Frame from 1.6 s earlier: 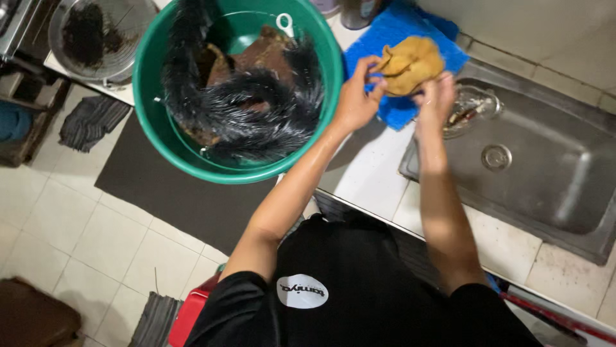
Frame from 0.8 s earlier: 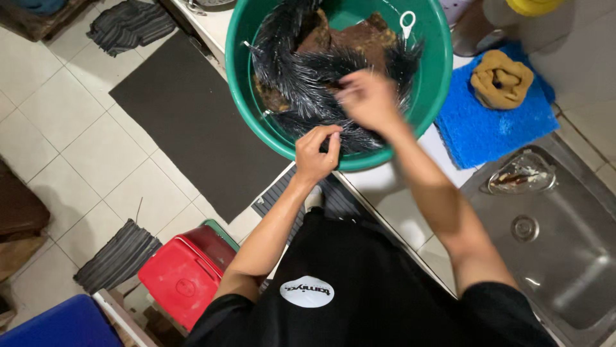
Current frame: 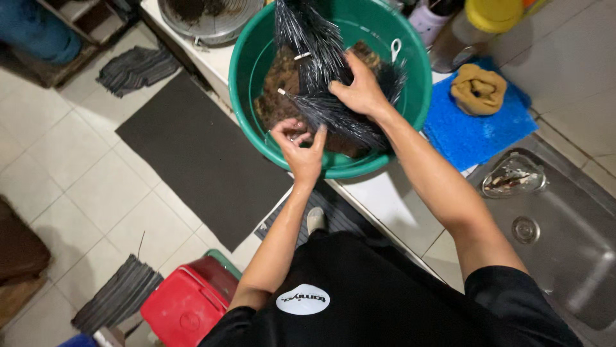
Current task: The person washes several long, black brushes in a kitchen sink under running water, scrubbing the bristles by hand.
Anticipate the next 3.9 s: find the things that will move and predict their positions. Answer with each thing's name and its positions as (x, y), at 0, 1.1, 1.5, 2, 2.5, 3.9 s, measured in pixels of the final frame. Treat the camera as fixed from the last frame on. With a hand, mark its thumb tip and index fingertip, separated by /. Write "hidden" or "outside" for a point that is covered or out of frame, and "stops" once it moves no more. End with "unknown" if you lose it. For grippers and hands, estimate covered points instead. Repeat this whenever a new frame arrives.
long black bristle brush: (313, 48) (513, 121) (581, 186) (574, 203) (601, 195) (601, 195)
long black bristle brush: (345, 118) (544, 213) (610, 250) outside (611, 265) hidden
triangular sink strainer basket: (513, 175) (513, 175) (513, 175) (535, 147) (583, 168) outside
left hand: (324, 125)/(292, 119) (533, 244)/(523, 202) (559, 278)/(552, 266) (477, 166)/(483, 148) (493, 176)/(489, 168) outside
right hand: (332, 84)/(343, 49) (561, 181)/(588, 137) (608, 245)/outside (610, 273)/outside (615, 257)/outside outside

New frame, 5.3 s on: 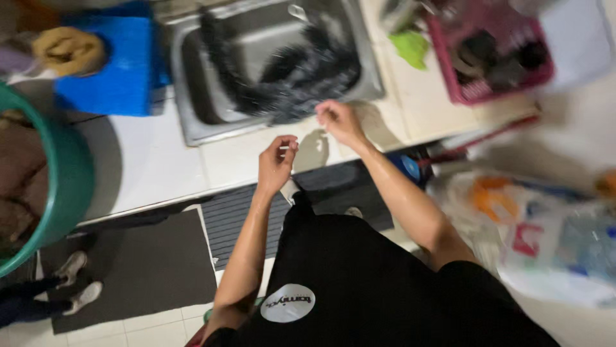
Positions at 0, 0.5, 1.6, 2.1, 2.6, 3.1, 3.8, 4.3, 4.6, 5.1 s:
long black bristle brush: (234, 85) (222, 75) (238, 51) (253, 46) (251, 60) (259, 48) (255, 45) (252, 30) (257, 35) (257, 39)
long black bristle brush: (308, 87) (296, 78) (288, 94) stops
left hand: (292, 146)/(294, 142) (226, 78)/(203, 76) (241, 64)/(231, 50) (253, 59)/(257, 47) (249, 75)/(240, 50) (269, 40)/(265, 35) (268, 57)/(255, 38) (267, 42)/(267, 43) (269, 47)/(266, 33) (266, 69)/(265, 61)
right hand: (320, 110)/(316, 108) (284, 123)/(286, 112) outside outside outside/(248, 22) outside/(242, 3) outside/(248, 18) (232, 4)/outside outside/(240, 9) outside

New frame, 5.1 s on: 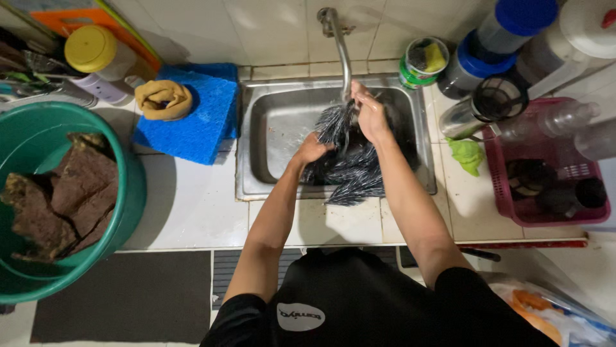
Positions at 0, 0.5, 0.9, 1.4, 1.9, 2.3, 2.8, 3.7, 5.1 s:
long black bristle brush: (336, 125) (339, 119) (337, 114) (343, 108) (336, 112) (342, 108) (337, 106) (353, 95) (363, 93)
left hand: (332, 147)/(332, 140) (343, 134)/(340, 133) (341, 134)/(338, 132) (344, 124)/(340, 123) (340, 133)/(338, 134) (342, 127)/(340, 122) (340, 124)/(340, 123) (330, 106)/(332, 104) (319, 107)/(334, 108)
right hand: (355, 95)/(346, 89) (335, 97)/(334, 94) (347, 79)/(341, 84) (338, 85)/(340, 93) (330, 91)/(332, 92) (342, 89)/(335, 88) (336, 82)/(333, 83) (334, 91)/(331, 91) (337, 96)/(334, 97)

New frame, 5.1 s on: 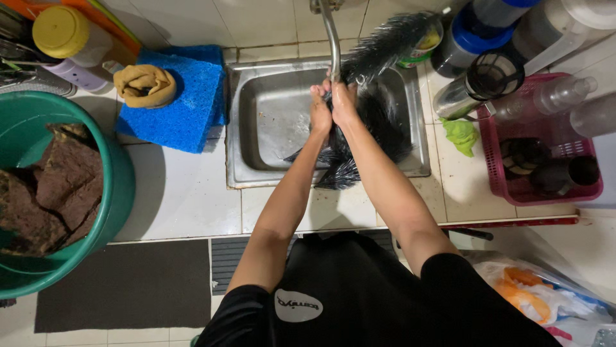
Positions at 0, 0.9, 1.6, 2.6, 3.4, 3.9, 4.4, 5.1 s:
long black bristle brush: (358, 72) (356, 75) (359, 82) (363, 86) (371, 79) (370, 70) (369, 68) (372, 65)
left hand: (312, 88)/(328, 89) (315, 101)/(325, 94) (321, 77)/(324, 90) (323, 103)/(325, 106) (321, 84)/(329, 96) (326, 93)/(329, 90) (333, 113)/(329, 104) (334, 113)/(331, 100)
right hand: (331, 76)/(328, 77) (323, 88)/(320, 83) (327, 96)/(327, 93) (336, 98)/(341, 91) (324, 87)/(322, 83) (336, 69)/(328, 69) (344, 68)/(338, 80) (328, 81)/(328, 75)

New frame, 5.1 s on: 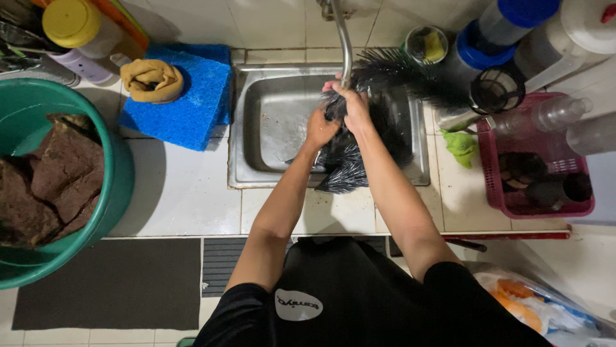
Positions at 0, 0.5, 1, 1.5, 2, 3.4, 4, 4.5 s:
long black bristle brush: (380, 71) (374, 63) (384, 62) (395, 45) (401, 54) (370, 102) (352, 99) (336, 102)
left hand: (340, 116)/(337, 104) (347, 125)/(343, 114) (346, 115)/(343, 117) (349, 118)/(350, 109) (349, 114)/(349, 108) (323, 122)/(320, 108) (308, 137)/(307, 124) (312, 137)/(308, 126)
right hand: (336, 85)/(336, 79) (343, 80)/(338, 73) (350, 72)/(345, 83) (361, 52)/(362, 70) (358, 54)/(355, 64) (360, 122)/(353, 114) (392, 117)/(383, 117) (372, 115)/(361, 116)

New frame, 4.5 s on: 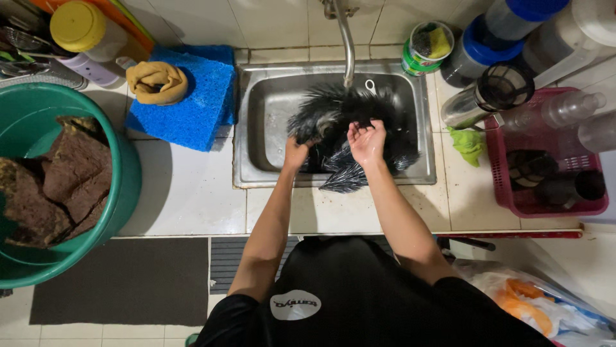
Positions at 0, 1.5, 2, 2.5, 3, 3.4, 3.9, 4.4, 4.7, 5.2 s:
long black bristle brush: (337, 106) (327, 105) (323, 89) (326, 89) (325, 85) (320, 77) (301, 69) (307, 87) (315, 106) (313, 116)
left hand: (313, 141)/(309, 129) (290, 124)/(286, 105) (293, 118)/(288, 105) (295, 117)/(292, 104) (297, 117)/(293, 103) (294, 112)/(286, 101) (309, 104)/(303, 93) (332, 90)/(342, 93) (315, 97)/(330, 94) (308, 111)/(335, 110)
right hand: (373, 119)/(362, 120) (421, 145)/(438, 138) (339, 128)/(349, 119) (335, 129)/(337, 125) (331, 128)/(334, 126) (329, 119)/(330, 118) (326, 112)/(334, 112) (345, 117)/(350, 92) (348, 123)/(372, 106) (327, 106)/(333, 106)

